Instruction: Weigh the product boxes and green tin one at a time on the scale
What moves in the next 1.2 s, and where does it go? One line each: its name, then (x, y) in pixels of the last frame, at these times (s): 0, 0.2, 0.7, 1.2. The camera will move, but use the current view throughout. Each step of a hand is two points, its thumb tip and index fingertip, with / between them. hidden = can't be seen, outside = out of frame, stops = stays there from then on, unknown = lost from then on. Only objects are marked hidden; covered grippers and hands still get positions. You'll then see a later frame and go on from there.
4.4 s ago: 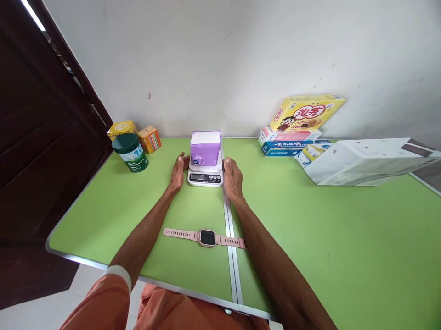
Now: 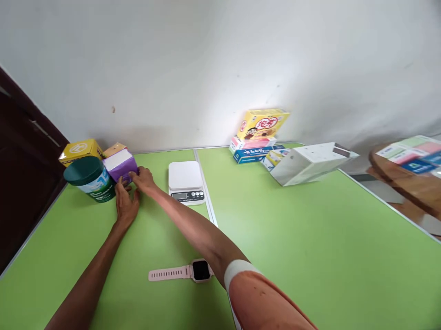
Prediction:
left hand: (138, 189)/(123, 177) (141, 189)/(126, 175) (216, 173)/(211, 158) (308, 177)/(289, 151)
right hand: (128, 173)/(132, 173) (129, 177)/(132, 176) (259, 167)/(260, 160) (362, 164)/(331, 162)

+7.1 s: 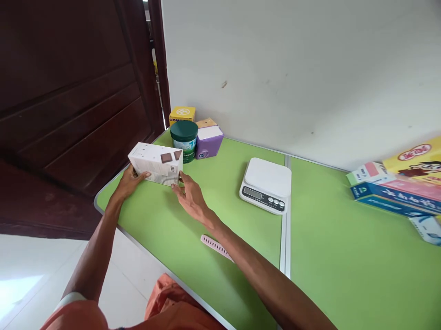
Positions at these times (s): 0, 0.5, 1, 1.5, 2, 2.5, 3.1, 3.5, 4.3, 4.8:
large white product box: (156, 164) (159, 152) (162, 147) stops
yellow and white soap box: outside outside outside outside outside outside (424, 224) (309, 178) (272, 171) (271, 170)
blue and white soap box: (429, 229) (429, 229) (429, 229) (429, 229) (429, 229) outside (403, 240) (415, 240) stops
left hand: (152, 172)/(147, 161) (153, 158)/(150, 145) (153, 148)/(149, 145) (268, 200)/(264, 198) (402, 210)/(397, 180) outside (397, 233)/(401, 204) (303, 190)/(297, 163) (265, 171)/(246, 151) (249, 160)/(241, 153)
right hand: (171, 185)/(172, 173) (161, 186)/(165, 166) (166, 187)/(170, 169) (269, 218)/(263, 203) outside outside outside (350, 195)/(328, 182) (297, 181)/(293, 173) (304, 182)/(291, 174)

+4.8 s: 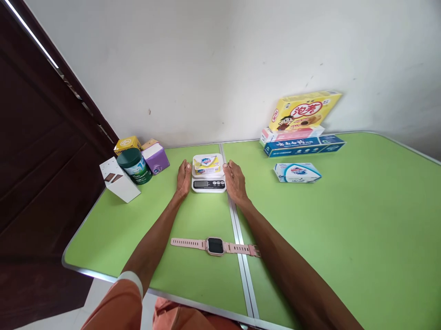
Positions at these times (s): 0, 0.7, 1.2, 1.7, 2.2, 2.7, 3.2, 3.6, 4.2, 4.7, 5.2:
yellow and white soap box: (207, 163) (207, 163) (208, 165) (207, 163) (208, 163) (179, 149) (154, 145) (160, 145) (151, 146) stops
blue and white soap box: (297, 172) (297, 172) (297, 172) (297, 172) (297, 172) (297, 172) (297, 172) (297, 172) (297, 172) (301, 169) (225, 158)
left hand: (188, 163)/(186, 159) (197, 165)/(189, 160) (200, 167)/(189, 160) (213, 168)/(200, 150) (211, 174)/(207, 160) (181, 158)/(177, 148) (154, 153)/(150, 147) (165, 151)/(162, 136) (263, 179)/(264, 172) (290, 181)/(292, 167) (220, 167)/(221, 154)
right hand: (224, 164)/(223, 161) (225, 165)/(221, 166) (225, 166)/(222, 167) (227, 166)/(223, 168) (217, 166)/(215, 159) (189, 145)/(189, 142) (201, 140)/(197, 144) (221, 148)/(213, 151) (277, 182)/(275, 173) (317, 170)/(311, 167) (241, 160)/(235, 155)

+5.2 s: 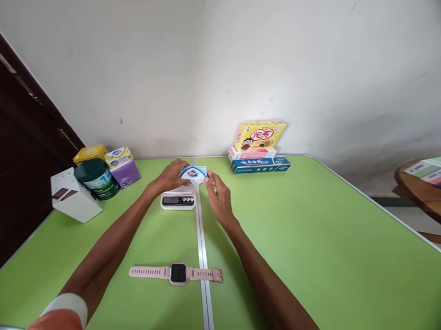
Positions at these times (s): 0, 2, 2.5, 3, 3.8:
blue and white soap box: (194, 174) (178, 179) (178, 179) (178, 180) (174, 180)
right hand: (206, 178)/(203, 172) (198, 180)/(193, 182) (198, 180)/(193, 185) unknown

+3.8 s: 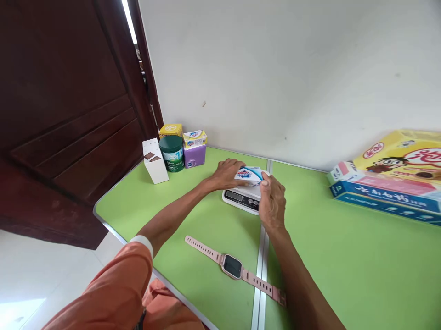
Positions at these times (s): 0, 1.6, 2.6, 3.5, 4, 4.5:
blue and white soap box: (249, 175) (181, 172) stops
yellow cream puff snack box: (407, 158) (407, 158) (434, 154) (259, 166) stops
left hand: (246, 183)/(245, 169) (207, 166)/(203, 156) (393, 158)/(372, 147) (242, 169)/(238, 158) (221, 164)/(224, 162) (222, 164)/(224, 163)
right hand: (264, 182)/(256, 172) (262, 201)/(249, 204) outside (277, 173)/(278, 162) unknown

